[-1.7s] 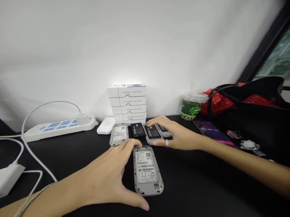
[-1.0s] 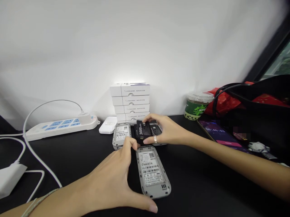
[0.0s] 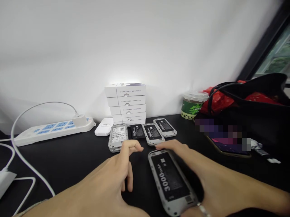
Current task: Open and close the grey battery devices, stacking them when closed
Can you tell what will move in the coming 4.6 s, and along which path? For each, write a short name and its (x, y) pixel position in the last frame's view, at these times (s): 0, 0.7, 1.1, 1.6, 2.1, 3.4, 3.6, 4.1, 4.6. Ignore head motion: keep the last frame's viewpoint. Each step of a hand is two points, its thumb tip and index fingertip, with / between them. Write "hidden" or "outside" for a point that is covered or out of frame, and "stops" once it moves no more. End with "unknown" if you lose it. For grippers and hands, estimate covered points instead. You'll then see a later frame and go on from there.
grey battery device: (172, 182) (184, 152) stops
grey battery device: (118, 136) (119, 139) (146, 168) (148, 171) (148, 171) (170, 169) stops
grey battery device: hidden hidden (118, 138) (118, 138) (118, 138) (120, 138) (119, 138) (127, 155) (145, 175)
black 3000mAh battery: (170, 177) (184, 150) stops
black 3000mAh battery: (136, 131) (136, 131) (136, 131) (137, 131) (138, 131) (170, 166) stops
left hand: outside/(139, 153) (118, 154)/(119, 122) (147, 203)/(142, 146) (150, 202)/(139, 148) (151, 205)/(134, 159) (119, 152)/(117, 129) (120, 154)/(118, 127) (132, 178)/(129, 135) (139, 214)/(136, 142)
right hand: (185, 216)/(156, 147) (190, 152)/(182, 130) (185, 150)/(179, 129) (142, 142)/(135, 126) (137, 145)/(132, 118) (181, 200)/(159, 154) (180, 201)/(159, 153) (158, 152)/(151, 137) (138, 142)/(129, 125)

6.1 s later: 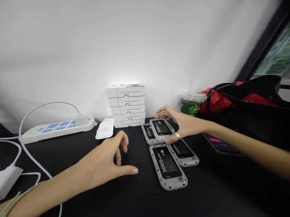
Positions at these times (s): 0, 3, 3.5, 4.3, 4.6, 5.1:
grey battery device: (168, 166) (168, 166) (168, 166) (167, 166) (152, 176) (141, 169)
black 3000mAh battery: (167, 162) (167, 162) (167, 162) (167, 163) (151, 172) (141, 166)
left hand: (138, 171)/(125, 150) (127, 160)/(115, 158) (127, 160)/(115, 159) (128, 160)/(116, 159) (135, 190)/(134, 150) (143, 205)/(134, 136)

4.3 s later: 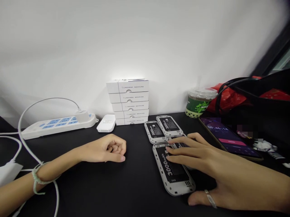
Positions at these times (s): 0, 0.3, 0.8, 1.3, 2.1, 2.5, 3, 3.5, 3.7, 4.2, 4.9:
grey battery device: (173, 169) (156, 179) (144, 172) (125, 143) (122, 136) (121, 146) stops
grey battery device: (169, 125) (169, 125) (169, 125) (169, 125) (169, 125) (169, 125) (169, 125) (168, 125) (168, 125) (167, 125) (145, 172)
grey battery device: (155, 132) (155, 132) (155, 132) (155, 132) (153, 133) (152, 138) (145, 180) (127, 141) (119, 134) (121, 133) (122, 143)
black 3000mAh battery: (172, 165) (155, 174) (143, 168) (141, 125) (135, 131) (135, 131) (135, 131) hidden hidden hidden hidden
black 3000mAh battery: (169, 124) (169, 124) (169, 124) (169, 124) (169, 124) (169, 124) (169, 124) (168, 124) (167, 124) (166, 124) (144, 169)
black 3000mAh battery: (155, 130) (155, 130) (155, 130) (154, 130) (152, 130) (152, 135) (143, 176) (142, 123) (139, 129) (137, 130) (137, 130)
left hand: (129, 161)/(116, 159) (137, 195)/(136, 150) (145, 212)/(136, 135) (126, 164)/(125, 124) (120, 147)/(124, 123) (131, 159)/(127, 141) (145, 213)/(140, 167) (131, 162)/(123, 130) (122, 147)/(115, 130) (124, 146)/(120, 127) (145, 213)/(147, 146)
right hand: (190, 204)/(166, 159) outside/(149, 167) (148, 212)/(130, 153) (135, 133)/(136, 118) (149, 145)/(151, 127) (155, 162)/(149, 130) outside/(144, 163) (144, 135)/(150, 114) (140, 127)/(142, 121) (160, 134)/(157, 118) (143, 213)/(140, 158)

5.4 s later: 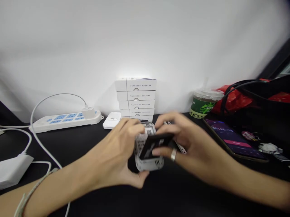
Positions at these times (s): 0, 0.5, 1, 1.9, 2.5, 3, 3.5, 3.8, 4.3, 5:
grey battery device: (193, 150) (193, 150) (193, 150) (193, 150) (193, 150) (193, 150) (181, 152) (160, 168) (152, 151) (129, 121)
grey battery device: (149, 146) (130, 129) (129, 127) (129, 136) stops
grey battery device: (172, 123) (171, 123) (170, 123) (155, 172) (132, 126) (128, 125) (129, 132) stops
black 3000mAh battery: (191, 147) (191, 147) (191, 147) (191, 147) (191, 147) (191, 147) (182, 149) (160, 163) (164, 150) (145, 122)
black 3000mAh battery: (156, 145) (147, 126) (144, 125) (144, 125) hidden hidden hidden hidden hidden hidden
black 3000mAh battery: (172, 121) (171, 121) (171, 121) (155, 165) (153, 111) (144, 124) (146, 124) (146, 124) hidden hidden
left hand: (142, 165)/(146, 132) (128, 139)/(124, 117) (133, 139)/(129, 112) (145, 190)/(158, 157) (131, 141)/(123, 112) (128, 134)/(124, 108) (150, 168)/(155, 145) (154, 205)/(158, 143) (151, 177)/(155, 126) (127, 131)/(123, 112)
right hand: (157, 148)/(161, 128) (144, 126)/(150, 119) (167, 133)/(162, 112) (139, 181)/(146, 152) (152, 114)/(162, 103) (146, 124)/(153, 118) (188, 173)/(173, 135) (166, 211)/(152, 151) (162, 163)/(174, 143) (145, 121)/(153, 116)

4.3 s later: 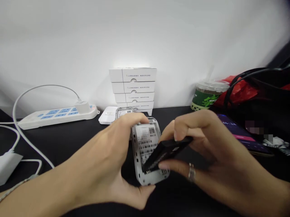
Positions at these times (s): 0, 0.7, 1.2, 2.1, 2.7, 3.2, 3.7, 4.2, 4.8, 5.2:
grey battery device: (150, 151) (125, 116) (125, 114) (125, 114) (125, 114) (125, 114) (130, 117) (166, 155) (166, 159) (166, 159)
black 3000mAh battery: (166, 154) (143, 116) (144, 116) (144, 116) (144, 116) (144, 116) (144, 116) (144, 116) (144, 116) (144, 118)
left hand: (149, 178)/(153, 120) (123, 126)/(118, 106) (132, 196)/(119, 192) (129, 193)/(120, 187) (129, 193)/(120, 186) (130, 196)/(119, 187) (130, 196)/(119, 187) (147, 187)/(131, 159) (162, 188)/(154, 135) (161, 185)/(154, 137)
right hand: (162, 163)/(177, 141) (143, 115)/(152, 110) (161, 157)/(177, 162) (161, 157)/(175, 162) (145, 141)/(141, 118) (118, 132)/(121, 97) (122, 138)/(126, 96) (166, 183)/(161, 132) (151, 130)/(144, 115) (145, 130)/(147, 122)

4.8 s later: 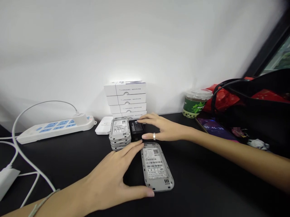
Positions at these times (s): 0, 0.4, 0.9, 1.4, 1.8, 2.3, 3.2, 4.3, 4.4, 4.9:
grey battery device: (157, 166) (157, 167) (156, 168) (157, 167) (162, 151) (154, 133) (155, 139) stops
grey battery device: (120, 128) (120, 128) (120, 128) (120, 128) (120, 128) (120, 128) (144, 148) (151, 181) stops
black 3000mAh battery: (136, 126) (137, 128) (153, 151) (156, 164) (161, 147) (154, 131) stops
black 3000mAh battery: hidden hidden (137, 128) (137, 128) (137, 128) (137, 128) (137, 128) (138, 129) (138, 129) (147, 168)
left hand: (152, 195)/(146, 143) (152, 193)/(147, 145) (151, 193)/(141, 140) (149, 188)/(140, 138) (142, 176)/(141, 156) (119, 138)/(115, 118) (131, 166)/(127, 125) outside/(136, 150) outside/(136, 150) (142, 214)/(137, 141)
right hand: (143, 138)/(137, 124) (138, 139)/(140, 131) (156, 166)/(161, 141) (169, 207)/(148, 153) (168, 174)/(160, 139) (159, 149)/(158, 127) (144, 173)/(142, 129) (140, 141)/(134, 124) (142, 142)/(136, 124) (153, 201)/(144, 154)

